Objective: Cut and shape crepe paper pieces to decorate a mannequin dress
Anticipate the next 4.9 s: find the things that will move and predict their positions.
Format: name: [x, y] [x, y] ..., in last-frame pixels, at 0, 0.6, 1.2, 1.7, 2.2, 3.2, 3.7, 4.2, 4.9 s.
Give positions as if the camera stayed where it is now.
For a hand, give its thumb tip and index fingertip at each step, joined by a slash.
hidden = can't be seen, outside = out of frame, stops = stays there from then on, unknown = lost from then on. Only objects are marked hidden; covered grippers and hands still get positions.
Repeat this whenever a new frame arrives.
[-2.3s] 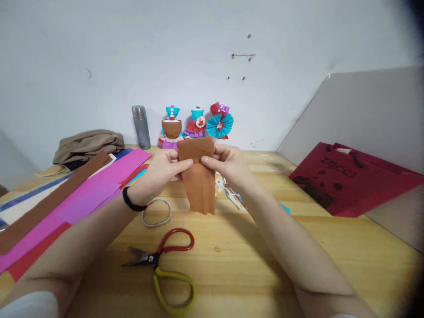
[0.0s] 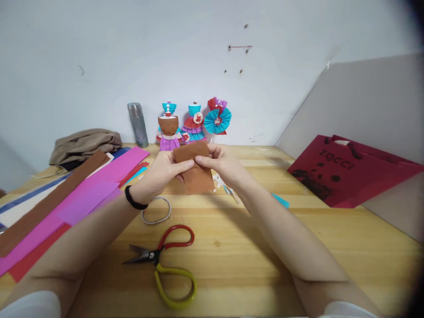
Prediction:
folded brown crepe paper piece: [195, 168] [197, 162] [196, 166] [197, 154] [192, 154] [195, 162] [194, 171] stops
left hand: [202, 161]/[199, 158] [199, 162]/[199, 153] [184, 140]/[194, 157] [187, 164]/[199, 145] [195, 156]/[190, 154] [183, 157]/[190, 151] [198, 166]/[184, 170] [196, 161]/[190, 167] [199, 162]/[193, 167]
right hand: [191, 161]/[190, 154] [197, 158]/[195, 152] [198, 158]/[199, 155] [199, 152]/[199, 149] [196, 153]/[196, 151] [203, 156]/[201, 149] [204, 158]/[196, 153] [191, 162]/[196, 161] [194, 160]/[202, 161]

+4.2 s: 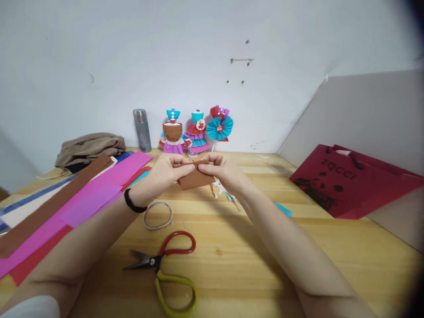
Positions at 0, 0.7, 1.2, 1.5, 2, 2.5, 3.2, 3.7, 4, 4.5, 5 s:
folded brown crepe paper piece: [196, 176] [197, 176] [194, 177] [191, 170] [193, 166] [196, 164] [172, 137] [178, 149] [184, 158] [198, 175] [190, 169]
scissors with red and yellow handles: [163, 265] [163, 265] [163, 265] [163, 265] [163, 265] [163, 265] [163, 266] [189, 256] [234, 159] [217, 171] [221, 178]
left hand: [199, 168]/[193, 173] [203, 169]/[196, 174] [200, 175]/[194, 177] [194, 169]/[187, 173] [193, 165]/[189, 168] [192, 161]/[189, 166] [172, 138]/[167, 147] [179, 153]/[173, 159] [185, 157]/[184, 163] [203, 175]/[202, 179] [195, 165]/[194, 169]
right hand: [194, 168]/[199, 167] [197, 167]/[205, 168] [194, 171]/[200, 172] [193, 170]/[200, 170] [191, 170]/[192, 166] [194, 166]/[195, 160] [168, 264]/[174, 258] [202, 258]/[180, 248] [227, 174]/[219, 162] [197, 172]/[208, 165] unknown

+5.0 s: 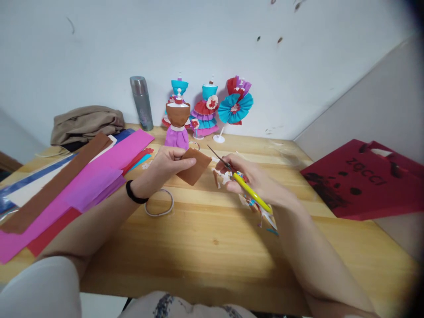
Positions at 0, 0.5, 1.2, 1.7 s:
left hand: [201, 162]/[199, 165] [203, 165]/[206, 163] [203, 165]/[208, 163] [202, 165]/[201, 168]

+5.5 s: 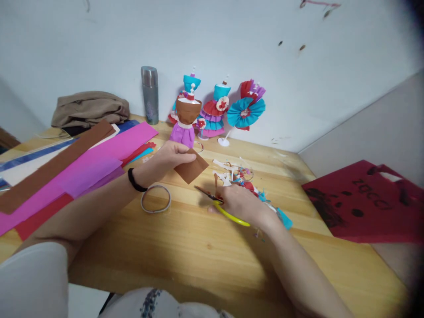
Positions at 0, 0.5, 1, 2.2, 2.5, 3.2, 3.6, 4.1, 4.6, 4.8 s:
folded brown crepe paper piece: [192, 166] [193, 166] [193, 166] [208, 183] [211, 172] [209, 181] [207, 181] [209, 178] [199, 163] [196, 160]
scissors with red and yellow handles: [220, 206] [213, 211] [213, 211] [213, 211] [213, 211] [213, 211] [213, 211] [213, 211] [210, 210] [207, 205]
right hand: [209, 206]/[219, 204] [203, 193]/[205, 193] [213, 179]/[210, 183] [215, 189]/[213, 187] [208, 178]/[205, 171] [210, 177]/[218, 179] [210, 180]/[216, 182] [210, 181]/[218, 185] [212, 216]/[205, 202] [211, 206]/[203, 199]

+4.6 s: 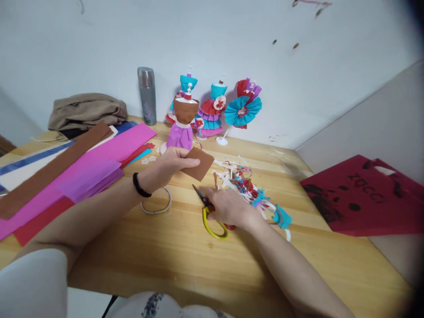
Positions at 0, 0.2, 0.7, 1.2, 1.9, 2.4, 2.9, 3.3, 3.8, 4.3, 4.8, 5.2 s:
folded brown crepe paper piece: [198, 163] [195, 160] [193, 158] [193, 162] [193, 163] [192, 164] [193, 165] [193, 165] [196, 173] stops
scissors with red and yellow handles: [210, 210] [208, 205] [240, 171] [228, 182] [228, 182] [228, 182] [228, 183] [229, 183] [223, 183] stops
left hand: [203, 162]/[200, 166] [202, 159]/[200, 162] [199, 157]/[200, 158] [198, 161]/[203, 161] [198, 163]/[202, 163] [198, 163]/[201, 164] [198, 163]/[198, 165] [198, 163]/[201, 164] [202, 172]/[204, 175] stops
right hand: [213, 215]/[206, 202] [212, 206]/[203, 199] [244, 183]/[224, 170] [222, 194]/[214, 183] [216, 194]/[212, 183] [214, 193]/[212, 182] [214, 191]/[212, 185] [215, 191]/[218, 187] [213, 192]/[218, 189] [211, 192]/[218, 189] stops

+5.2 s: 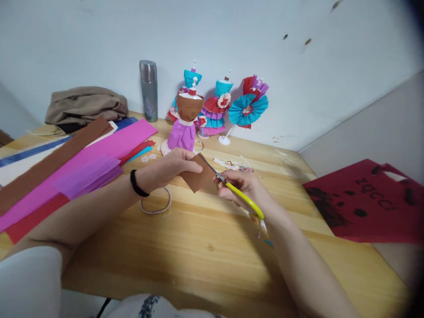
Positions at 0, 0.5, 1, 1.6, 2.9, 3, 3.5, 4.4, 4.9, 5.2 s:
folded brown crepe paper piece: [199, 173] [199, 177] [199, 179] [194, 169] [196, 165] [198, 165] [196, 165] [206, 163] [208, 166] [205, 167]
scissors with red and yellow handles: [228, 184] [228, 185] [226, 185] [230, 183] [206, 208] stops
left hand: [206, 172]/[204, 176] [208, 175]/[207, 179] [208, 178]/[204, 182] [204, 168]/[203, 172] [205, 163]/[202, 167] [207, 164]/[204, 166] [204, 164]/[203, 166] [212, 163]/[214, 163] [217, 166]/[215, 167] [214, 169]/[216, 167]
right hand: [212, 195]/[217, 190] [216, 196]/[222, 192] [214, 196]/[222, 192] [213, 186]/[222, 189] [216, 182]/[211, 182] [206, 184]/[201, 185] [218, 181]/[214, 183] [207, 162]/[215, 166] [211, 165]/[221, 172] [210, 166]/[217, 171]

